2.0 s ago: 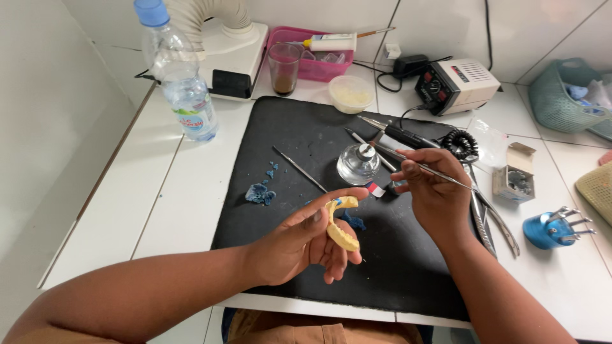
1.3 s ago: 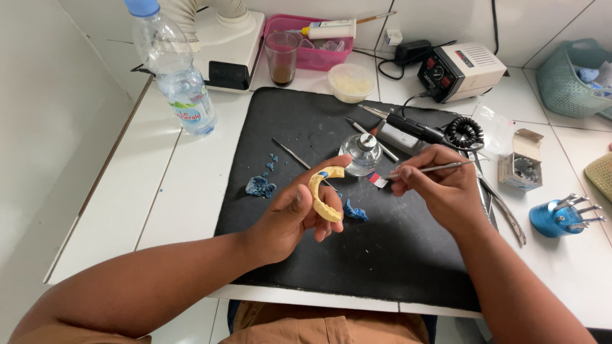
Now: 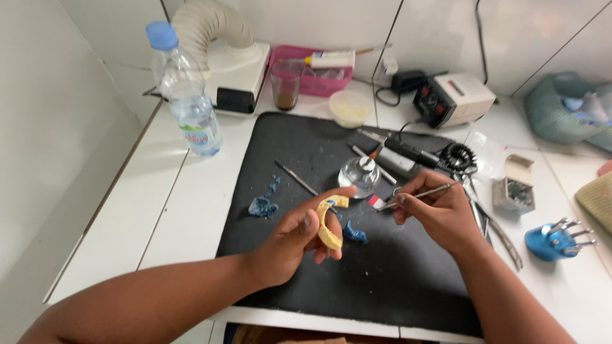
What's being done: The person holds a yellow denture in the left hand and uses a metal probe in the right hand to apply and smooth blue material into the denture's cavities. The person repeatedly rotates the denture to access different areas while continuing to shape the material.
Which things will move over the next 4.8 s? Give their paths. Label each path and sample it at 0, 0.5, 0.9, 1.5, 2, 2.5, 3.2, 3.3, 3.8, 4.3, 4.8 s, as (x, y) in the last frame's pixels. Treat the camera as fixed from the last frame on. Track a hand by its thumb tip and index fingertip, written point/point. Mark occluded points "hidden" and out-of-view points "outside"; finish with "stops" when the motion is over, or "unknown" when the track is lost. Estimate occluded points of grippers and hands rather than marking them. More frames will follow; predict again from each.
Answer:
yellow denture model: (326, 224) (335, 223) (340, 218) (348, 233) (351, 247) (352, 249) (353, 250) (353, 251) (352, 251) (352, 253) (352, 257)
metal dental probe: (421, 195) (423, 172) (439, 180) (446, 228) (463, 248) (455, 254) (454, 256) (454, 256) (455, 255) (470, 220) (430, 176)
left hand: (307, 212)/(352, 195) (319, 218)/(358, 193) (316, 199)/(362, 202) (328, 207)/(374, 222) (333, 219)/(379, 226) (335, 222)/(381, 227) (336, 224)/(380, 230) (335, 223)/(380, 229) (336, 225)/(379, 229) (336, 228)/(381, 228) (339, 252)/(375, 224)
right hand: (400, 195)/(402, 197) (411, 168)/(409, 165) (437, 175)/(432, 172) (421, 220)/(438, 214) (421, 237)/(437, 225) (413, 241)/(436, 233) (409, 244)/(427, 238) (409, 244)/(427, 238) (411, 243)/(430, 237) (436, 201)/(449, 201) (402, 169)/(411, 166)

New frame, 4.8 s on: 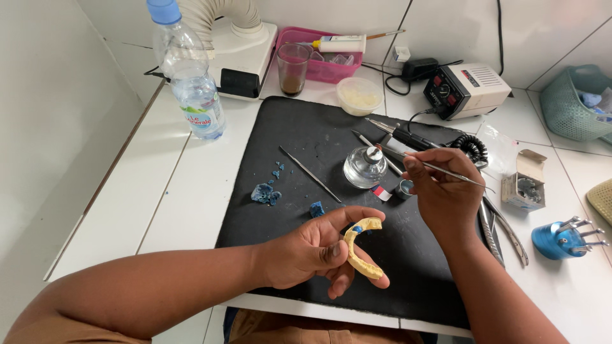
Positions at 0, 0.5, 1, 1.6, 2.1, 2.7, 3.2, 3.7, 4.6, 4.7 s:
yellow denture model: (355, 248) (350, 229) (348, 231) (348, 231) (326, 197) (335, 204) (337, 204) (369, 244) (362, 238) (363, 238)
metal dental probe: (438, 169) (435, 168) (437, 170) (438, 170) (431, 189) (418, 199) (432, 196) (476, 254) (462, 273) (463, 274)
left hand: (342, 243)/(379, 216) (345, 234)/(367, 199) (342, 243)/(363, 195) (339, 243)/(366, 195) (323, 214)/(330, 158) (331, 219)/(342, 166) (334, 219)/(343, 169) (366, 269)/(373, 210) (369, 273)/(353, 209) (370, 272)/(354, 210)
right hand: (409, 161)/(419, 158) (407, 161)/(416, 158) (409, 161)/(419, 158) (407, 161)/(419, 157) (403, 191)/(412, 190) (392, 210)/(399, 206) (408, 200)/(415, 198) (454, 243)/(467, 239) (431, 258)/(449, 253) (431, 260)/(450, 253)

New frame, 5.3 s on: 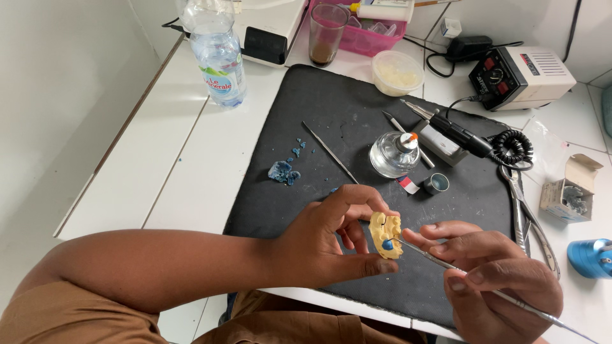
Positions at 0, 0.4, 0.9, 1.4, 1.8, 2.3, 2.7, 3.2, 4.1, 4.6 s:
yellow denture model: (385, 236) (385, 236) (386, 236) (385, 236) (383, 232) (361, 203) (365, 210) (368, 215) stops
metal dental probe: (490, 289) (490, 289) (507, 279) (482, 170) (475, 168) (465, 195) (444, 202) (444, 203) (439, 197) (457, 200)
lump of blue wax: (389, 223) (389, 223) (389, 223) (389, 223) (389, 223) (389, 223) (389, 223) (392, 223) (398, 224) (404, 211)
left hand: (388, 275)/(383, 204) (388, 276)/(383, 205) (388, 275)/(381, 203) (386, 272)/(381, 203) (385, 270)/(379, 199) (369, 236)/(351, 172) (372, 244)/(356, 179) (374, 248)/(359, 182) stops
right hand: (454, 271)/(473, 264) (454, 270)/(475, 265) (477, 256)/(488, 254) (451, 155)/(465, 155) (444, 154)/(460, 153) (424, 194)/(436, 193) (411, 207)/(424, 207) (410, 208)/(426, 209) (405, 205)/(421, 207) (430, 201)/(442, 201)

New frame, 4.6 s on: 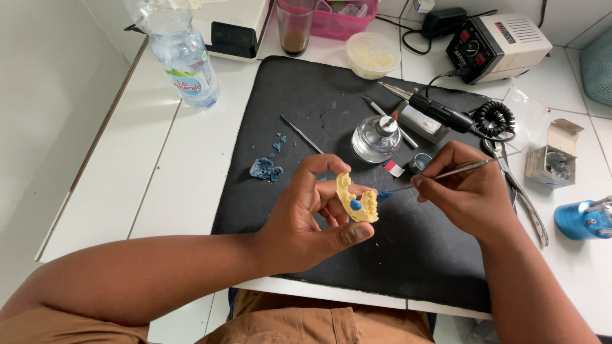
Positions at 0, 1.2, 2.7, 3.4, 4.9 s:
yellow denture model: (357, 201) (359, 197) (370, 209) stops
metal dental probe: (444, 176) (480, 147) (487, 243) (485, 250) (499, 197)
lump of blue wax: (384, 195) (378, 208) stops
left hand: (365, 234)/(346, 172) (367, 230)/(353, 168) (382, 242)/(355, 181) (384, 246)/(361, 184) (381, 245)/(362, 176)
right hand: (418, 180)/(430, 179) (449, 135)/(464, 139) (460, 240)/(484, 244) (453, 240)/(487, 247) (459, 185)/(479, 179)

